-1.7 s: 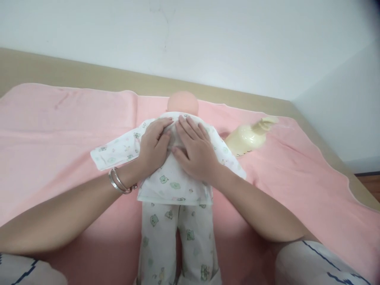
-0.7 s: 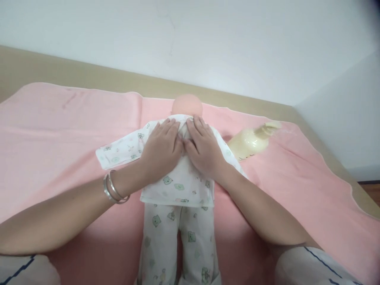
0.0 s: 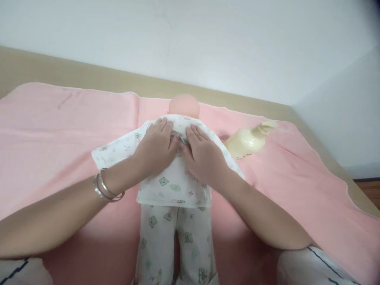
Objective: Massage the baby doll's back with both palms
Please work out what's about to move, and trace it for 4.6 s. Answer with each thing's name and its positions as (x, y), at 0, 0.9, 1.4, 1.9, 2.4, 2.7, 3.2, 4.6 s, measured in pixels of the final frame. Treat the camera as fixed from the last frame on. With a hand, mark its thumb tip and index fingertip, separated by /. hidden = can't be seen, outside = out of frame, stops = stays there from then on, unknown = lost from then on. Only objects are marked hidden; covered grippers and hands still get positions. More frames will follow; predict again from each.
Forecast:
left hand: (177, 136)/(172, 124) (177, 138)/(176, 124) (178, 138)/(176, 124) (179, 138)/(178, 125) (179, 138)/(178, 125) (179, 143)/(178, 130) (176, 134)/(175, 134) (175, 133)/(172, 121)
right hand: (183, 145)/(186, 129) (185, 140)/(186, 125) (187, 138)/(188, 121) (188, 138)/(187, 121) (187, 138)/(187, 121) (187, 139)/(186, 123) (181, 150)/(186, 134) (184, 141)/(187, 122)

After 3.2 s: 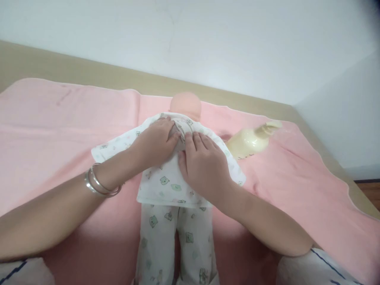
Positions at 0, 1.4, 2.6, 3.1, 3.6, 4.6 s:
left hand: (178, 133)/(176, 133) (176, 132)/(173, 120) (180, 140)/(181, 136) (177, 130)/(178, 134) (175, 128)/(175, 121) (174, 130)/(175, 120)
right hand: (183, 149)/(187, 133) (185, 139)/(189, 121) (186, 144)/(182, 128) (184, 148)/(183, 130) (179, 143)/(184, 123) (181, 154)/(181, 134)

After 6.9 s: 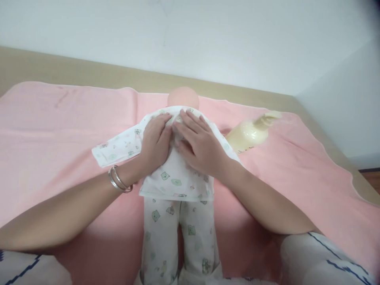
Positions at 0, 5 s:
baby doll in white patterned pajamas: (179, 169) (177, 178)

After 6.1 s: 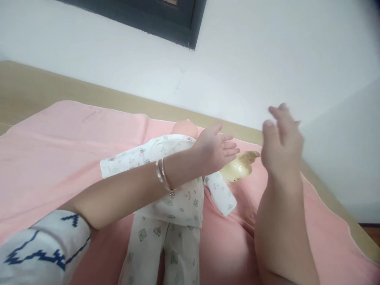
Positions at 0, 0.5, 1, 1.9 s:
left hand: (227, 121)/(233, 139) (232, 133)/(244, 138) (178, 138)/(208, 143) unknown
right hand: (268, 122)/(271, 108) (234, 130)/(227, 133) (228, 137)/(225, 138) (244, 141)/(242, 132)

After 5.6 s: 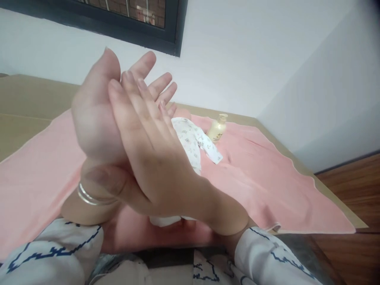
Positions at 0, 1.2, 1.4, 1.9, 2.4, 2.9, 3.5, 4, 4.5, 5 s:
baby doll in white patterned pajamas: (185, 154) (185, 154) (185, 154) (177, 151) (177, 152) stops
left hand: (111, 57)/(157, 61) (163, 96)/(172, 81) (170, 103)/(174, 99) (173, 123)/(176, 120) (170, 121)/(175, 121) (172, 124)/(177, 123) (177, 128)/(174, 124) (176, 127)/(178, 127) (178, 130)/(181, 129) (175, 124)/(175, 124)
right hand: (81, 185)/(99, 92) (154, 158)/(150, 114) (176, 131)/(168, 120) (178, 130)/(173, 124) (173, 140)/(170, 130) (172, 141)/(173, 130) (181, 128)/(188, 122) (181, 134)/(185, 130) (183, 126)/(184, 129) (181, 130)/(183, 132)

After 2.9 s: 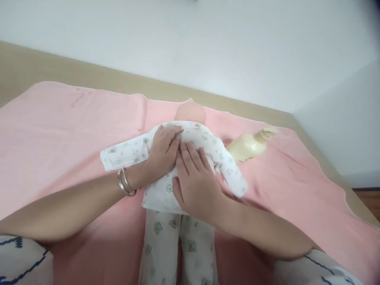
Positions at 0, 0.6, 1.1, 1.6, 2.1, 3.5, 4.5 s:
left hand: (177, 138)/(184, 133) (184, 144)/(180, 131) (184, 142)/(185, 138) (187, 150)/(191, 143) (182, 138)/(182, 131) (190, 142)/(184, 132) (185, 139)/(180, 128)
right hand: (176, 173)/(177, 148) (191, 143)/(202, 128) (191, 156)/(197, 143) (194, 139)/(194, 139) (192, 148)/(194, 147) (196, 147)/(205, 157) (190, 148)/(191, 132)

